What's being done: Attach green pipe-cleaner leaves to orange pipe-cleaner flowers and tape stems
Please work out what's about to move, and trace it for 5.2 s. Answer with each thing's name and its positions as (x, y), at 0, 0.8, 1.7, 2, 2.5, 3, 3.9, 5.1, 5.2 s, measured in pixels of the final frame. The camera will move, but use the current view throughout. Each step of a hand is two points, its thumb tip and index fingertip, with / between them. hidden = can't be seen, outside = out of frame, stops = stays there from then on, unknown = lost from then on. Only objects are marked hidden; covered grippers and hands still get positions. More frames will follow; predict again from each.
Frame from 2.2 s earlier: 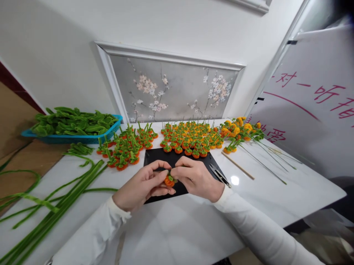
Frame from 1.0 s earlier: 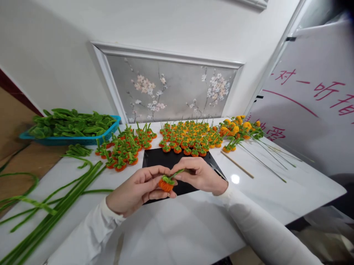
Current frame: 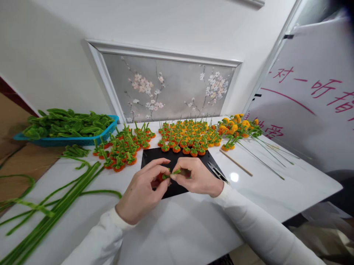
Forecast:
orange pipe-cleaner flower with green leaves: (164, 177) (167, 194) (165, 195) (166, 197) (164, 193) (169, 164) (166, 178) stops
left hand: (169, 180)/(172, 179) (172, 189)/(171, 193) (170, 191)/(167, 197) (170, 193)/(168, 196) (170, 188)/(165, 190) (179, 170)/(177, 163) (176, 173)/(174, 175) (175, 170)/(173, 181) (174, 167)/(175, 178)
right hand: (175, 177)/(175, 179) (173, 179)/(170, 183) (171, 183)/(167, 188) (171, 183)/(168, 187) (170, 180)/(165, 182) (180, 161)/(181, 162) (181, 165)/(171, 166) (178, 166)/(174, 171) (178, 166)/(175, 171)

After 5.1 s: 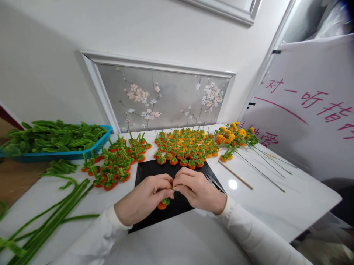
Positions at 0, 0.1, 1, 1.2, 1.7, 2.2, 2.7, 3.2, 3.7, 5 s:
orange pipe-cleaner flower with green leaves: (163, 203) (165, 203) (163, 207) (163, 192) (164, 203) (160, 194) (160, 203) (161, 211) (161, 209) (156, 206)
roll of green floral tape: hidden hidden hidden hidden hidden hidden hidden hidden (189, 194) (190, 181)
left hand: (175, 190)/(172, 204) (173, 187)/(175, 199) (174, 195)/(172, 180) (176, 196)/(177, 179) (171, 191)/(178, 172) (173, 196)/(179, 172) (165, 190)/(178, 173) (173, 197)/(178, 170) (174, 195)/(177, 175) (168, 189)/(167, 183)
right hand: (177, 186)/(173, 191) (178, 185)/(174, 191) (178, 187)/(174, 191) (178, 187)/(176, 191) (176, 187)/(174, 190) (177, 188)/(175, 194) (176, 188)/(173, 194) (178, 188)/(174, 194) (180, 190)/(175, 185) (211, 192)/(215, 200)

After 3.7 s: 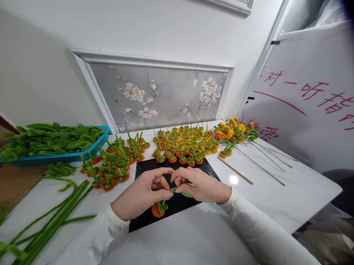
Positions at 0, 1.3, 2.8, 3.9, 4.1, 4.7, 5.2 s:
orange pipe-cleaner flower with green leaves: (160, 208) (155, 206) (154, 201) (155, 207) (154, 210) (159, 198) (150, 212)
roll of green floral tape: (188, 192) (189, 179) (189, 179) hidden hidden hidden hidden
small metal thread snips: hidden (213, 182) (205, 178) (214, 180) stops
left hand: (172, 194)/(176, 173) (167, 188)/(166, 182) (167, 185)/(163, 176) (169, 199)/(173, 177) (168, 198)/(174, 178) (166, 197)/(174, 181) (164, 198)/(174, 178)
right hand: (178, 188)/(174, 184) (210, 189)/(214, 197) (204, 183)/(204, 182) (168, 193)/(170, 200) (170, 191)/(171, 199) stops

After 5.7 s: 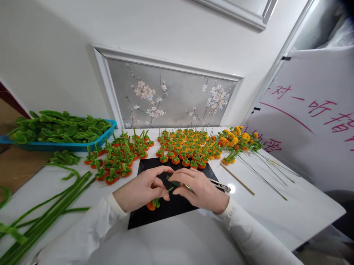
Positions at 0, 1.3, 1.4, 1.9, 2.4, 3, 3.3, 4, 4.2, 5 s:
orange pipe-cleaner flower with green leaves: (153, 203) (158, 203) (158, 199) (161, 201) (157, 206) (162, 200) (158, 207) (157, 206) (158, 203) (168, 198)
left hand: (166, 192)/(174, 170) (173, 189)/(173, 178) (173, 187)/(172, 176) (176, 190)/(177, 176) (175, 196)/(176, 181) (175, 188)/(178, 172) (177, 193)/(180, 179) (176, 193)/(177, 178) (175, 190)/(176, 173) (178, 188)/(177, 168)
right hand: (175, 189)/(171, 183) (177, 184)/(175, 187) (179, 180)/(177, 183) (176, 184)/(176, 191) (176, 190)/(177, 193) (177, 180)/(182, 192) (178, 188)/(176, 194) (180, 184)/(177, 189) (186, 170)/(181, 177) (176, 179)/(176, 183)

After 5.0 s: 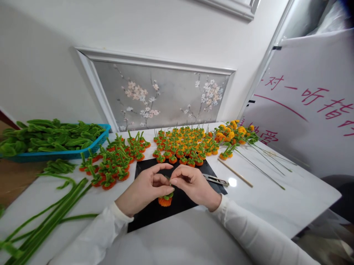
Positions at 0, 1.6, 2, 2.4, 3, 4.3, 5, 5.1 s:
orange pipe-cleaner flower with green leaves: (165, 199) (205, 161) (206, 167) stops
orange pipe-cleaner flower with green leaves: (108, 183) (108, 183) (108, 183) (109, 185) (140, 192) (161, 198) (162, 210) (162, 211)
left hand: (174, 188)/(173, 168) (162, 173)/(163, 171) (151, 175)/(154, 172) (110, 182)/(108, 181) (141, 184)/(144, 187) (162, 197)/(162, 193) (163, 207)/(160, 199) (163, 207)/(160, 198)
right hand: (171, 180)/(172, 184) (206, 156)/(204, 156) (204, 156)/(201, 149) (191, 169)/(183, 165) (172, 184)/(174, 186) (164, 193)/(169, 196) (164, 202)/(162, 205) (164, 203)/(162, 206)

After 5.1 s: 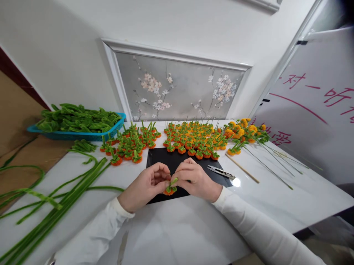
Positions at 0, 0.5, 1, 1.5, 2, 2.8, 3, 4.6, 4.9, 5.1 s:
orange pipe-cleaner flower with green leaves: (170, 189) (171, 173) (172, 181) (172, 180) (171, 178) (172, 179) (171, 181) (169, 197) (173, 185) (174, 181)
left hand: (173, 184)/(171, 177) (174, 178)/(174, 170) (172, 183)/(175, 178) (172, 175)/(176, 171) (173, 170)/(172, 170) (174, 179)/(175, 177) (172, 181)/(175, 179) unknown
right hand: (173, 182)/(171, 185) (175, 170)/(177, 173) (176, 173)/(173, 176) (177, 174)/(175, 178) (177, 172)/(178, 176) (178, 171)/(179, 176) (177, 173)/(177, 176) (173, 185)/(170, 183) (177, 178)/(178, 179) (179, 176)/(179, 177)

